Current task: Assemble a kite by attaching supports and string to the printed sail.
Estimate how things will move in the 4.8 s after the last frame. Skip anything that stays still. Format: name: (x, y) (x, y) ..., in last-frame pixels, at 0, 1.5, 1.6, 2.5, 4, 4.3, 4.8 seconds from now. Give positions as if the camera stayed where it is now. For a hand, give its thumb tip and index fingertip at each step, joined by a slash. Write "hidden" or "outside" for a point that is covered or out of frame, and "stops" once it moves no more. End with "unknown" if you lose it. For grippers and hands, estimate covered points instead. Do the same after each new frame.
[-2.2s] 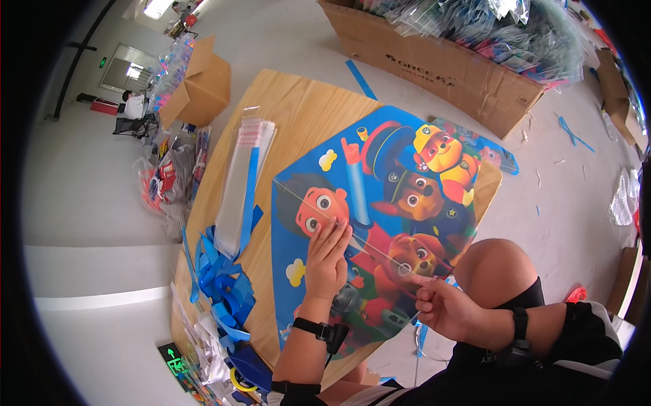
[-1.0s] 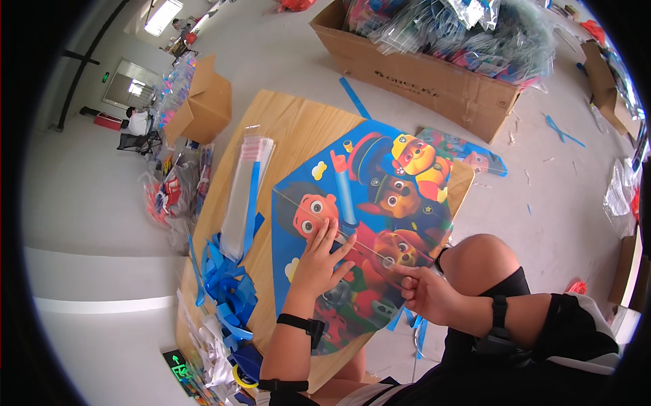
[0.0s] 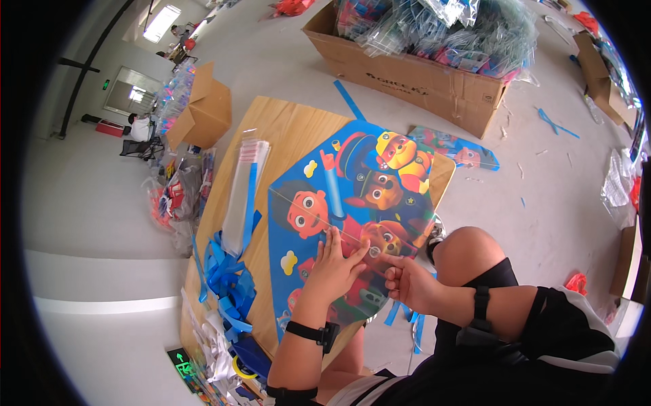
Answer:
left hand: (361, 265)/(368, 242) (374, 257)/(365, 247) (374, 257)/(366, 247) (377, 268)/(376, 251) (369, 283)/(371, 267) (335, 325)/(329, 313) (265, 384)/(262, 381)

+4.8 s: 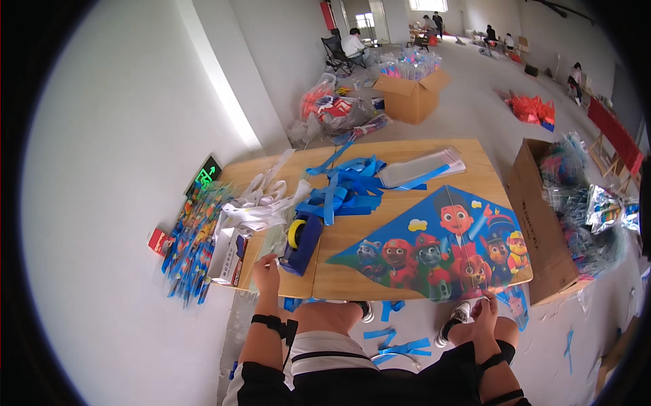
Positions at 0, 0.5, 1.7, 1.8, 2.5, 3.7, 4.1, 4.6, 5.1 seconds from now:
long strip of clear tape: hidden hidden (286, 288) (290, 293) (324, 320) (344, 346) (353, 346) (398, 327) (438, 315)
left hand: (273, 260)/(273, 256) (280, 238)/(289, 252) (284, 305)/(286, 310) (285, 310)/(284, 313) (306, 344)/(306, 339) (321, 344)/(325, 339) (322, 335)/(325, 327) (381, 309)/(377, 305) (429, 296)/(428, 292)
right hand: (483, 299)/(484, 292) (498, 324)/(498, 319) (291, 271)/(295, 278) (291, 280)/(300, 285) (347, 301)/(346, 300) (373, 364)/(362, 361) (387, 362)/(386, 356) (415, 347)/(414, 345) (447, 339)/(445, 339)

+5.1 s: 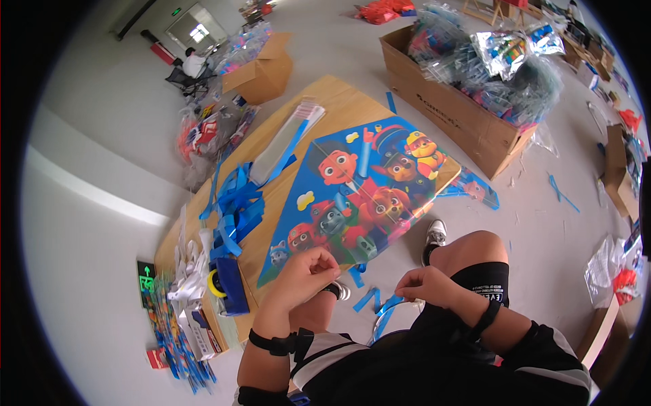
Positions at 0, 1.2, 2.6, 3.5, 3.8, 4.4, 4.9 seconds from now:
long strip of clear tape: (367, 282) (381, 218) (378, 215) hidden hidden hidden hidden
left hand: (338, 276)/(336, 272) (362, 199)/(360, 200) (357, 196)/(346, 190) (378, 223)/(374, 202) (389, 240)/(389, 223) (401, 257)/(397, 231) (385, 256)/(383, 250)
right hand: (399, 294)/(398, 293) (398, 238)/(409, 239) (399, 238)/(411, 238) (418, 226)/(414, 222) (419, 224)/(413, 225) (409, 235)/(402, 235) (415, 220)/(399, 227)

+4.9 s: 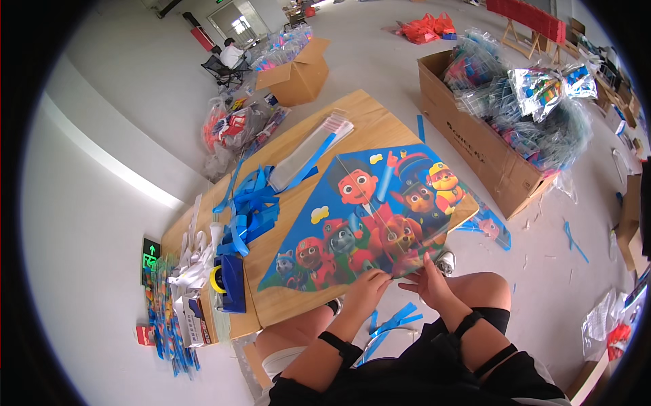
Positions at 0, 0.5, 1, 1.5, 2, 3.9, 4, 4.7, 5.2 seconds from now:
blue cartoon-printed kite sail with thin spine: (364, 221) (364, 220) (366, 219) (365, 218) (363, 219) (400, 191) (416, 192) (371, 300) (283, 399)
left hand: (389, 284)/(389, 278) (391, 278)/(384, 276) (387, 266)/(377, 270) (386, 264)/(379, 265) (386, 264)/(381, 265) (342, 298)/(345, 291) (334, 302)/(339, 296) (202, 293)/(211, 274) (251, 367)/(233, 356)
right hand: (426, 253)/(409, 257) (410, 266)/(400, 281) (396, 291)/(391, 314) (414, 273)/(395, 271) (418, 272)/(418, 264) (535, 182)/(488, 155) (552, 192)/(509, 161) (475, 267)/(458, 264) (266, 358)/(226, 305)

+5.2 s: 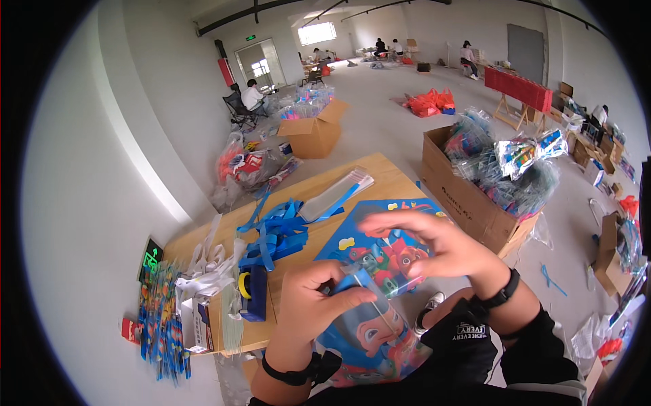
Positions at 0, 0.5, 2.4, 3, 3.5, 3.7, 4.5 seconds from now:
blue cartoon-printed kite sail with thin spine: (376, 335) (377, 330) (370, 332) (369, 323) (365, 310) (355, 324) (354, 344)
left hand: (371, 290)/(345, 293) (349, 268)/(317, 252) (332, 279)/(321, 269) (317, 317)/(311, 308) (338, 316)/(332, 311) (305, 325)/(299, 319) (250, 301)/(253, 306)
right hand: (398, 266)/(379, 230) (361, 266)/(370, 261) (366, 285)/(379, 268) (437, 275)/(437, 259) (416, 271)/(416, 259) (420, 258)/(418, 254) (412, 302)/(423, 296)

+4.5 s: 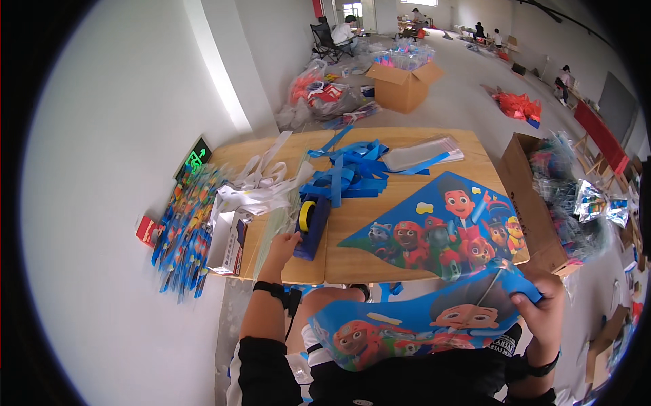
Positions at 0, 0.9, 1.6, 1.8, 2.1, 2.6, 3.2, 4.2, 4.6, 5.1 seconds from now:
blue cartoon-printed kite sail with thin spine: (432, 325) (425, 318) (437, 321) (449, 331) (456, 334) (461, 338) (461, 336) (477, 323) stops
short piece of clear tape: hidden (293, 254) (425, 237) (449, 250) (427, 238) (460, 273) (463, 292) (484, 282) hidden hidden
left hand: (298, 233)/(298, 240) (295, 254)/(294, 260) (430, 287)/(435, 241) (448, 289)/(456, 256) (429, 263)/(436, 253) (441, 281)/(462, 265) (453, 290)/(461, 259) (467, 299)/(473, 210) (466, 283)/(471, 254) (478, 270)/(486, 264)
right hand: (509, 299)/(519, 296) (492, 300)/(498, 296) (469, 308)/(479, 297) (473, 319)/(483, 305) (475, 328)/(484, 316) (480, 344)/(485, 335) (478, 342)/(476, 333) (491, 288)/(493, 275) (488, 287)/(490, 277) (484, 285)/(481, 275)

